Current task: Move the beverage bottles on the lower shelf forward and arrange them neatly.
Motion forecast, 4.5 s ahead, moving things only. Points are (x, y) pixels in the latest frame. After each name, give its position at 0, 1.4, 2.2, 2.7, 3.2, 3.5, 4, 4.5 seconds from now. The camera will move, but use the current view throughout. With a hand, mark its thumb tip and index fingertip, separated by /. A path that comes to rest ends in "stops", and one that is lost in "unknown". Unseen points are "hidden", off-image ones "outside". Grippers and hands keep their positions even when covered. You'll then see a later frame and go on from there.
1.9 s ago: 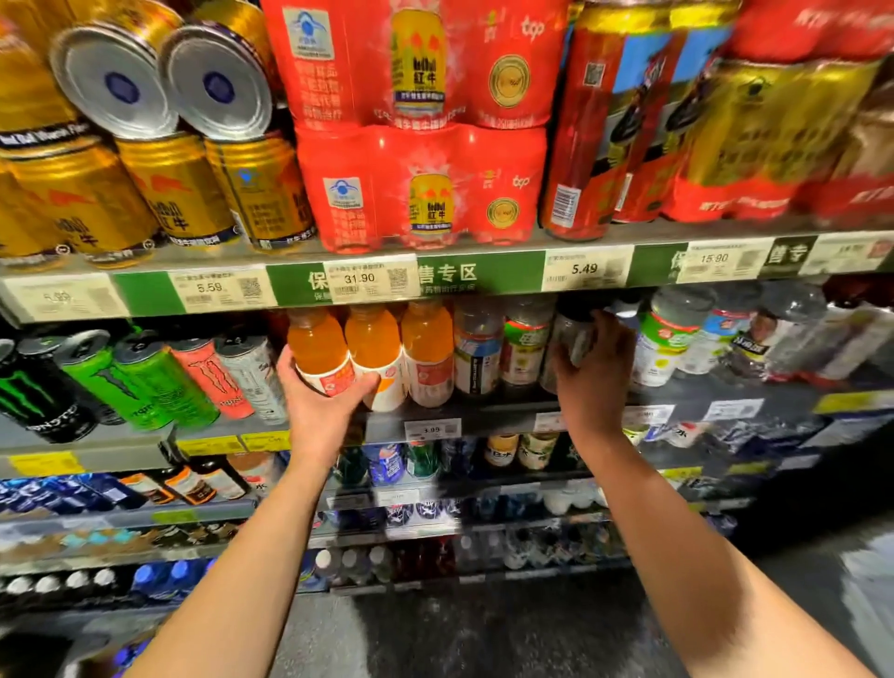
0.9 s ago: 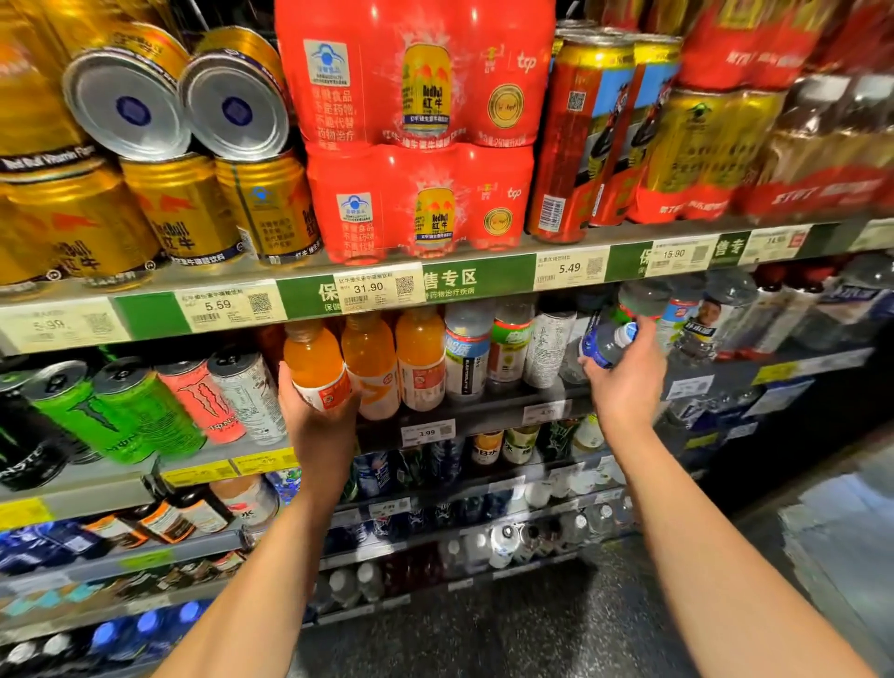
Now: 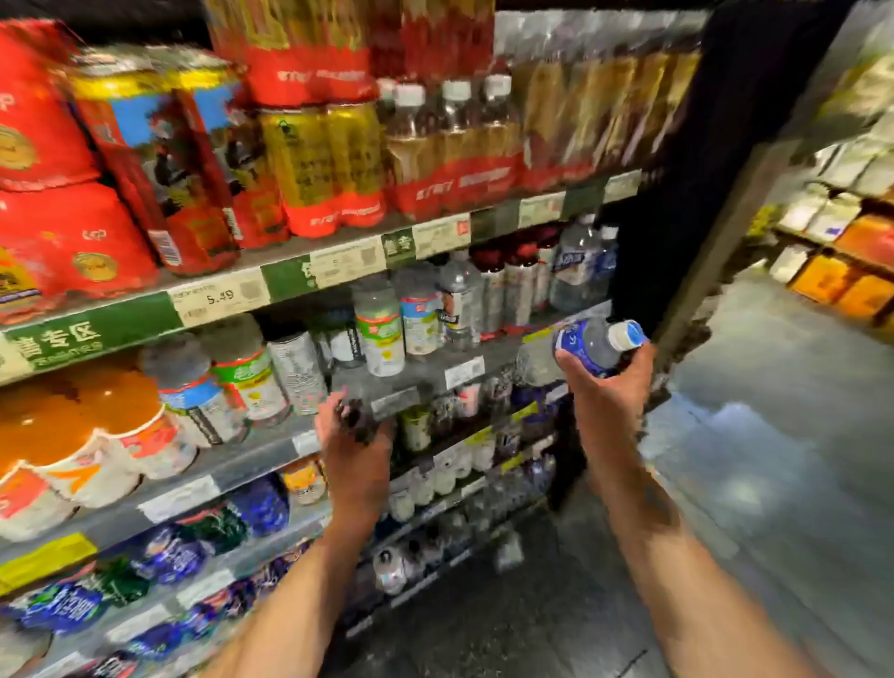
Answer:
blue Pocari Sweat bottle: (580, 350) (658, 281) (632, 285) (616, 273) (582, 267) (591, 269) (597, 285) (552, 274)
red-capped bottle with silver label: (545, 266) (545, 266) (555, 255) (565, 276) (551, 277) (546, 287) (551, 288) (532, 298)
left hand: (389, 415)/(349, 390) (594, 266)/(562, 248) (575, 261)/(548, 238) (588, 271)/(564, 255) (577, 270)/(543, 256) (571, 280)/(535, 265) (579, 277)/(537, 264) (558, 287)/(524, 277)
right hand: (562, 348)/(608, 331) (647, 286)/(670, 266) (633, 293)/(638, 270) (611, 282)/(626, 252) (571, 278)/(587, 247) (585, 269)/(587, 238) (590, 290)/(595, 252) (545, 280)/(554, 250)

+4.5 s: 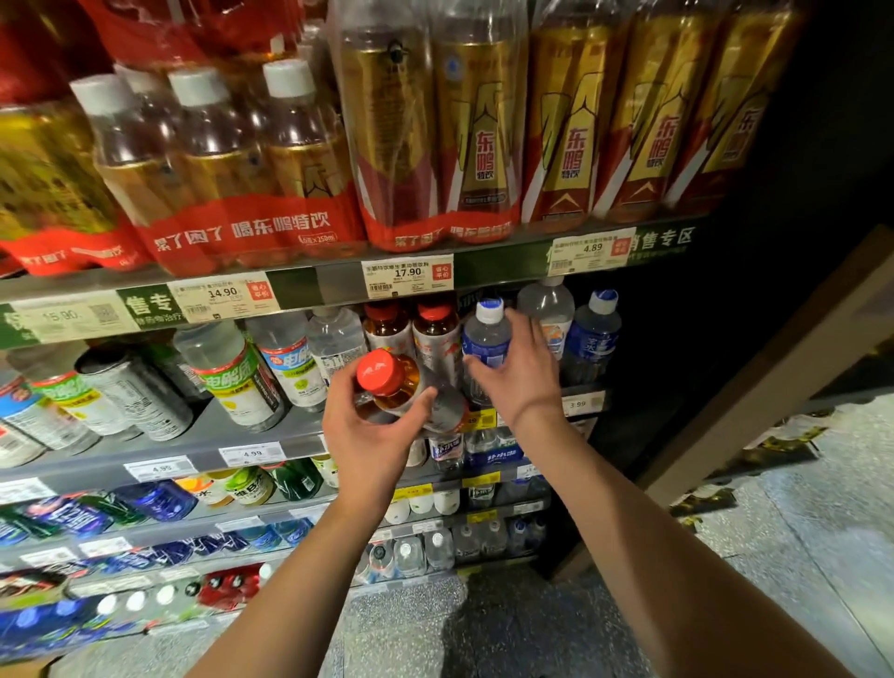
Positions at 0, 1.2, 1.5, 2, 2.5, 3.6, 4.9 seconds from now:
blue Pocari Sweat bottle: (486, 350) (481, 352) (481, 352) (481, 352) (481, 352) (496, 367) (562, 335)
clear bottle with blue-orange label: (548, 319) (548, 319) (548, 319) (548, 319) (548, 319) (549, 336) (490, 335)
red-capped bottle with silver label: (408, 390) (214, 429) (118, 427) (154, 387) (177, 383) stops
left hand: (434, 390)/(385, 364) (215, 420)/(155, 416) (120, 411)/(45, 412) (176, 372)/(120, 362) (232, 382)/(199, 380) (514, 392)/(482, 349) (585, 353)/(555, 303)
right hand: (466, 358)/(503, 314) (356, 408)/(364, 387) (285, 419)/(292, 405) (302, 426)/(309, 417) (490, 360)/(510, 355) (528, 350)/(573, 301) (579, 355)/(612, 315)

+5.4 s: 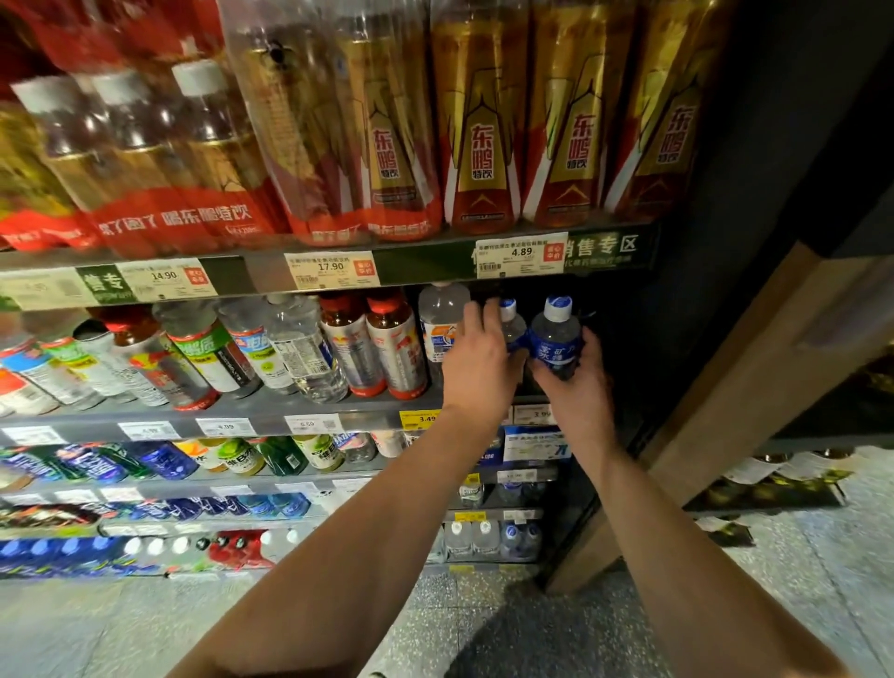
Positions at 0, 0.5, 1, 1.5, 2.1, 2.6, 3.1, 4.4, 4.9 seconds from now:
blue Pocari Sweat bottle: (510, 333) (498, 348) stops
clear bottle with white cap: (306, 350) (306, 350) (310, 348) (248, 375) (177, 403) (181, 405) (185, 407) (379, 348) (401, 340)
red-capped bottle with silver label: (352, 345) (352, 345) (352, 345) (344, 344) (328, 347) (294, 348) stops
red-capped bottle with silver label: (397, 345) (397, 345) (397, 345) (397, 345) (397, 345) (397, 345) (391, 328) (332, 341) (332, 341)
left hand: (524, 349)/(493, 298) (343, 360)/(320, 341) (312, 347)/(277, 317) (254, 381)/(212, 349) (163, 412)/(113, 378) (160, 414)/(123, 379) (177, 417)/(116, 380) (398, 360)/(352, 312) (411, 331)/(375, 296)
right hand: (531, 364)/(572, 325) (468, 387)/(489, 360) (343, 379)/(355, 367) (320, 343)/(358, 306) (297, 341)/(329, 318) (272, 343)/(316, 327) (362, 348)/(419, 337) (498, 355)/(526, 351) (511, 354)/(568, 335)

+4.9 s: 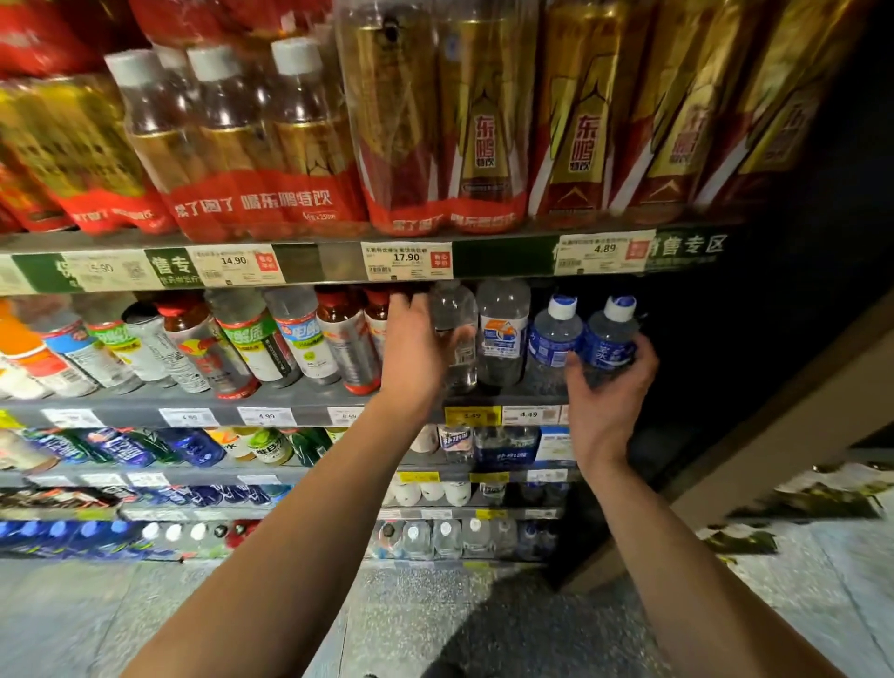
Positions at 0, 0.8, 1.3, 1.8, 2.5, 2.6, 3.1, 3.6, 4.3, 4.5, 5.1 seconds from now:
red-capped bottle with silver label: (207, 348) (207, 348) (205, 340) (175, 346) (180, 354) (175, 357) (65, 379) (16, 388) (164, 387) (251, 361) (294, 343)
cloudy bottle with blue label: (303, 337) (303, 337) (303, 337) (295, 323) (281, 335) (271, 337) (179, 365) (182, 339) stops
left hand: (468, 327)/(432, 289) (263, 358)/(233, 345) (208, 325)/(177, 321) (186, 350)/(158, 319) (197, 374)/(163, 330) (193, 379)/(159, 337) (65, 378)/(34, 362) (23, 389)/outside (161, 411)/(157, 368) (161, 385)/(153, 350) (149, 367)/(151, 346)
right hand: (568, 354)/(628, 336) (371, 394)/(380, 374) (265, 369)/(281, 359) (267, 335)/(313, 306) (247, 327)/(305, 305) (236, 340)/(291, 315) (150, 384)/(202, 346) (152, 341)/(197, 323) (160, 431)/(192, 386) (221, 382)/(262, 361) (265, 353)/(314, 338)

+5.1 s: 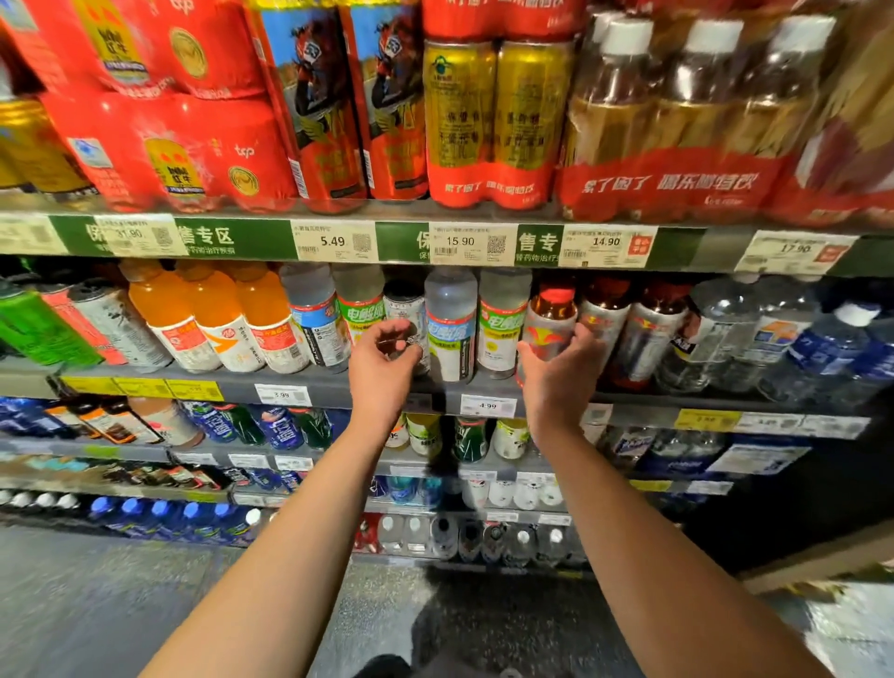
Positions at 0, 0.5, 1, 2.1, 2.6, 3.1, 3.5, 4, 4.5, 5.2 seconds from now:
cloudy bottle with blue label: (317, 317) (317, 317) (317, 317) (317, 317) (317, 317) (317, 317) (316, 310) (330, 307) (354, 323) (357, 324)
cloudy bottle with green label: (362, 305) (362, 305) (362, 305) (367, 308) (382, 306) (404, 319) stops
silver-white Monster can: (407, 310) (407, 310) (391, 327) (475, 391) (507, 406) (516, 379) (494, 390) (489, 405) (450, 408) (374, 402)
left hand: (406, 347)/(405, 326) (345, 345)/(332, 325) (270, 348)/(275, 342) (391, 346)/(351, 309) (407, 324)/(355, 306) (425, 349)/(381, 314) (344, 330)/(300, 323) (358, 328)/(313, 314) (375, 360)/(340, 325) (306, 341)/(254, 324)
right hand: (517, 341)/(562, 330) (380, 344)/(406, 310) (365, 340)/(406, 323) (465, 385)/(525, 372) (499, 403)/(558, 388) (507, 375)/(560, 354) (486, 390)/(537, 360) (482, 404)/(532, 374) (442, 407)/(491, 371) (368, 401)/(423, 372)

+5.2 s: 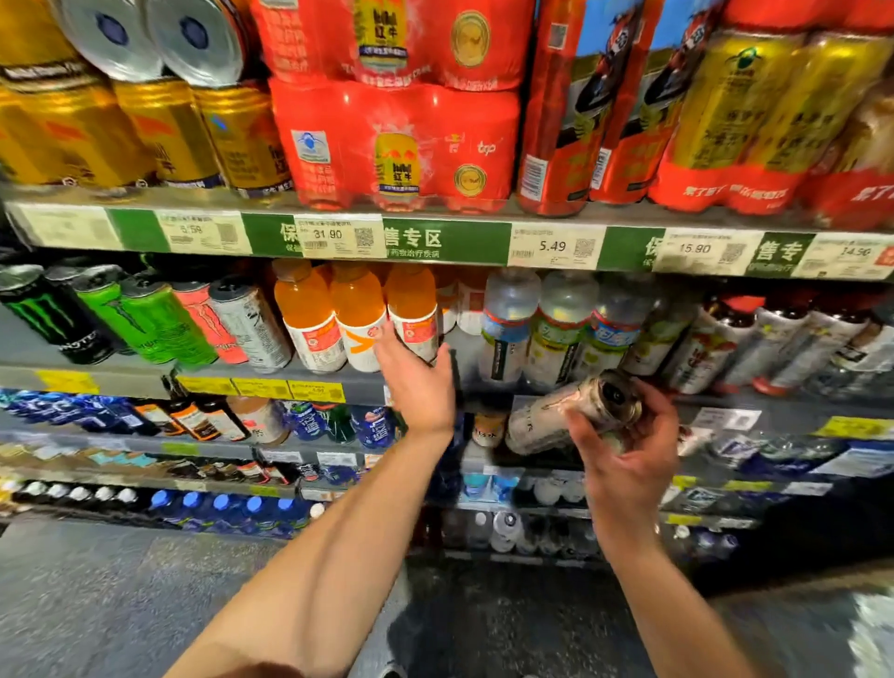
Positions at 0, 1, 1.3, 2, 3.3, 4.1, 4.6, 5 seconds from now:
orange drink bottle with red-white label: (309, 317) (309, 317) (309, 317) (309, 317) (304, 315) (346, 308) stops
orange drink bottle with V label: (359, 316) (359, 316) (357, 313) (384, 315) (399, 319) stops
orange drink bottle with red-white label: (413, 312) (455, 322) stops
silver-white Monster can: (571, 414) (598, 424) (569, 422) (552, 431) (415, 437) (342, 364) (274, 320) (275, 321)
left hand: (444, 342)/(387, 325) (461, 362)/(432, 331) (388, 347)/(341, 331) (414, 348)/(365, 327) (329, 330)/(289, 334) (278, 334)/(265, 325) (241, 320)/(234, 285) (243, 325)/(229, 329)
right hand: (572, 414)/(627, 383) (594, 426)/(641, 382) (566, 425)/(611, 385) (547, 435)/(593, 395) (411, 439)/(464, 408) (332, 373)/(381, 329) (253, 312)/(291, 296) (254, 312)/(291, 297)

